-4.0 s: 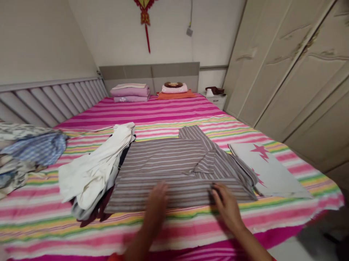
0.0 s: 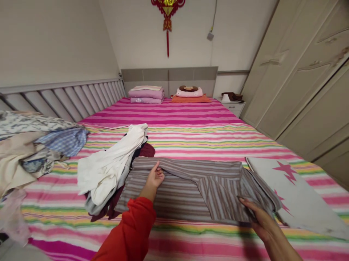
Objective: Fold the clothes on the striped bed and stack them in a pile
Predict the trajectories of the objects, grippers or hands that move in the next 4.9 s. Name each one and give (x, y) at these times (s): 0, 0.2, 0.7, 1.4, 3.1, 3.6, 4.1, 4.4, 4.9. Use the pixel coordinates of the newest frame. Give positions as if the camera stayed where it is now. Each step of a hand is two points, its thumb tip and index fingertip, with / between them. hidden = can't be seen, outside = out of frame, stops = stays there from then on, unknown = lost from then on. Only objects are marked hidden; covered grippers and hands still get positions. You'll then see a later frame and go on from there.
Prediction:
gray striped polo shirt: (194, 191) (195, 190) (191, 189) (186, 192) (184, 190) (182, 188) (168, 187) (165, 186) (161, 186)
left hand: (161, 161)/(158, 166) (155, 162)/(153, 163) (141, 169)/(133, 163) (170, 166)/(170, 159) (176, 186)/(176, 178) (245, 198)/(225, 179) (181, 173)/(196, 174) (189, 179)/(191, 178) (175, 174)/(169, 168)
right hand: (239, 198)/(240, 198) (240, 201)/(241, 199) (248, 200)/(248, 192) (207, 169)/(206, 162) (266, 210)/(267, 211) (254, 200)/(254, 197) (194, 205)/(190, 180) (201, 195)/(198, 181) (198, 194)/(197, 179)

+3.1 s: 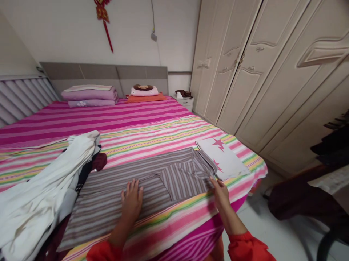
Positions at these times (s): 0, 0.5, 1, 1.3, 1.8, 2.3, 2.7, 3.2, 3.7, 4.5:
gray striped polo shirt: (150, 188) (147, 188) (131, 193) (126, 194) (124, 196) (120, 190) (120, 190) (134, 191) (136, 192) (122, 187)
left hand: (141, 188)/(141, 180) (194, 174)/(182, 165) (142, 173)/(157, 170) (151, 176)/(153, 175) (137, 177)/(131, 173) (174, 170)/(176, 164) (153, 158)/(152, 153) (150, 163)/(146, 161) (150, 160)/(143, 161) (171, 165)/(174, 162)
right hand: (209, 177)/(211, 177) (201, 173)/(202, 171) (158, 199)/(151, 177) (161, 186)/(158, 175) (161, 187)/(159, 174) (164, 189)/(160, 178) stops

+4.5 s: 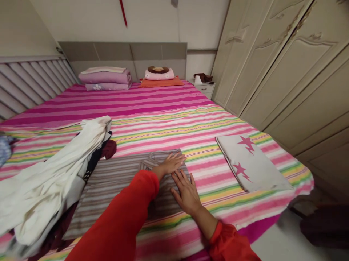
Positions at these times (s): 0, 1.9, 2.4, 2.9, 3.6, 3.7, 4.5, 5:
gray striped polo shirt: (128, 181) (106, 210) (108, 207) (103, 209) stops
right hand: (172, 190)/(171, 175) (126, 175)/(147, 149) (131, 211)/(127, 194) (125, 227)/(118, 203) (117, 204)/(112, 205) (120, 192)/(117, 187) (160, 166)/(159, 160) (138, 201)/(138, 186)

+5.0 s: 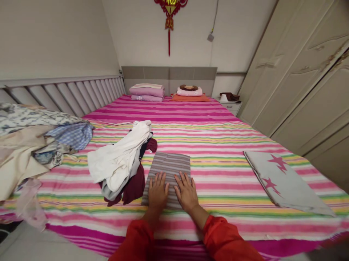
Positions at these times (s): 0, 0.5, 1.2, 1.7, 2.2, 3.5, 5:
gray striped polo shirt: (170, 178) (169, 181) (255, 202) (279, 183) (292, 172) (283, 177) (284, 178)
left hand: (166, 184)/(166, 174) (150, 188)/(150, 179) (175, 174)/(171, 167) (175, 176)/(171, 168) (175, 176)/(172, 169) (176, 175)/(171, 168) (175, 177)/(173, 169)
right hand: (174, 187)/(174, 176) (180, 173)/(176, 174) (254, 193)/(247, 189) unknown

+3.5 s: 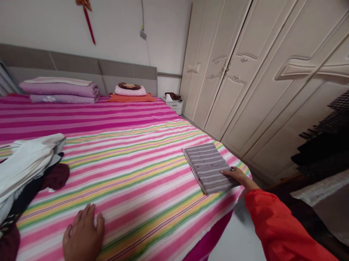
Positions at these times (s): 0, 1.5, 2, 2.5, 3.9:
white T-shirt with ARMS print: (25, 167) (25, 167) outside outside (80, 201)
left hand: (99, 215)/(94, 205) (98, 219)/(97, 205) outside outside outside
right hand: (220, 170)/(225, 168) (160, 206)/(159, 190) (138, 238)/(136, 218) (137, 237)/(137, 216) (134, 215)/(135, 222)

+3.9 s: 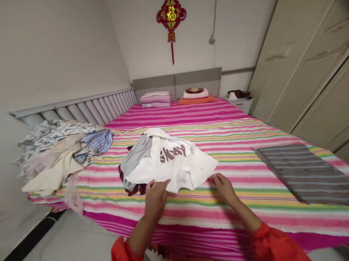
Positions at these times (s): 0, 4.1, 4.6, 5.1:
white T-shirt with ARMS print: (172, 161) (224, 186) (202, 100) (199, 166)
left hand: (164, 190)/(172, 182) (154, 159)/(153, 158) (121, 97)/(129, 93) (150, 179)/(149, 178)
right hand: (211, 175)/(210, 181) (288, 158)/(285, 163) unknown

